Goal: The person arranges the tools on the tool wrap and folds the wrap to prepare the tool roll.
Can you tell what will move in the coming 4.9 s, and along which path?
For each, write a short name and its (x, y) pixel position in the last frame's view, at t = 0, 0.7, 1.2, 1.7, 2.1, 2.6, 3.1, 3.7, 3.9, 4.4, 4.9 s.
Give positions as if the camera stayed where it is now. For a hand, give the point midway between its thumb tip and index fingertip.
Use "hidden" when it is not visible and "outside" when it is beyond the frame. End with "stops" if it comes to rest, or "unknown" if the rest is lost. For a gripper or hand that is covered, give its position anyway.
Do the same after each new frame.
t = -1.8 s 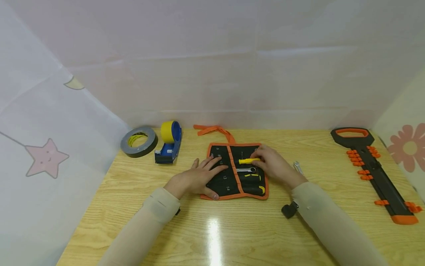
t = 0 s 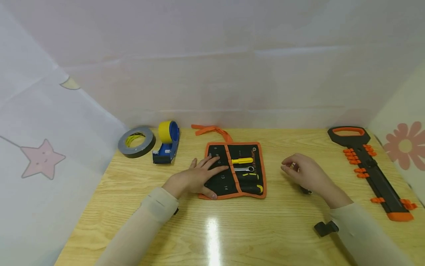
thin black screwdriver: hidden (299, 177) (296, 176) (294, 172) (287, 166) (278, 161) (267, 156) (250, 154) (248, 154) (239, 156) (236, 156)
right hand: (276, 167) (296, 185) (297, 187) (294, 181) (290, 173) (279, 164) (267, 159) (251, 155) (248, 154) (241, 153) (234, 154)

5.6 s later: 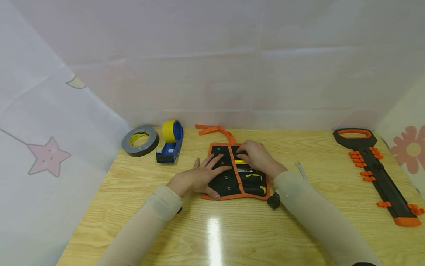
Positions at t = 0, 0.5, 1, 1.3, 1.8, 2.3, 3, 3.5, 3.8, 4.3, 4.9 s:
right hand: (231, 155) (232, 155) (234, 155) (235, 155) (245, 155) (264, 160) (288, 168) (303, 183) (305, 187) (304, 188) (303, 183)

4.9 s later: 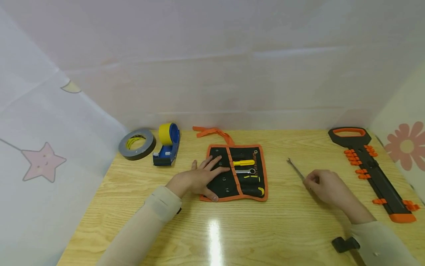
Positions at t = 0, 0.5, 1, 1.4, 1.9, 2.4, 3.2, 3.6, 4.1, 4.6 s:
small silver wrench: (299, 173) (289, 164) (277, 158) (269, 155) (258, 153) (249, 153) (244, 152) (243, 150) (240, 149) (235, 150)
right hand: (299, 182) (290, 170) (279, 163) (272, 160) (261, 157) (252, 156) (245, 151) (245, 150) (243, 150) (235, 150)

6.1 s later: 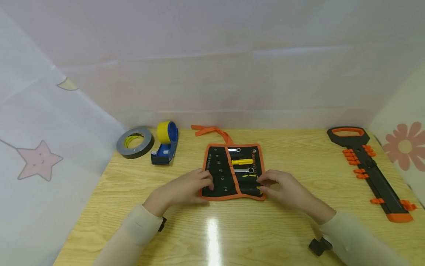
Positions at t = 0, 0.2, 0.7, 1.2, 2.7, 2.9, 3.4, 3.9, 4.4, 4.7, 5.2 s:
black and orange tool wrap: (233, 172) (233, 172) (233, 171) (234, 169) (238, 166) (239, 166) (239, 165) (238, 164) stops
left hand: (205, 198) (203, 198) (204, 189) (203, 180) (212, 170) (213, 167) (215, 176) (214, 174) (212, 168) (213, 166) (213, 158)
right hand: (253, 186) (251, 193) (250, 195) (251, 188) (255, 180) (254, 178) (254, 173) (254, 166) (252, 166) (253, 171) (253, 165)

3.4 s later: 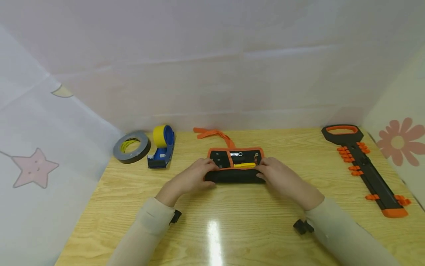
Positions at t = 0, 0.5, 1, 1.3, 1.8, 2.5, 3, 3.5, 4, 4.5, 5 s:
black and orange tool wrap: (236, 166) (235, 165) (235, 165) (235, 165) (234, 162) (234, 159) (235, 158) (235, 154) (235, 152) stops
left hand: (212, 178) (210, 175) (209, 170) (210, 168) (210, 160) (211, 162) (210, 156) (209, 150) (211, 153) (214, 151) (214, 147)
right hand: (251, 174) (250, 166) (249, 167) (249, 171) (249, 166) (248, 160) (249, 156) (248, 147) (247, 142) (248, 150) (249, 148)

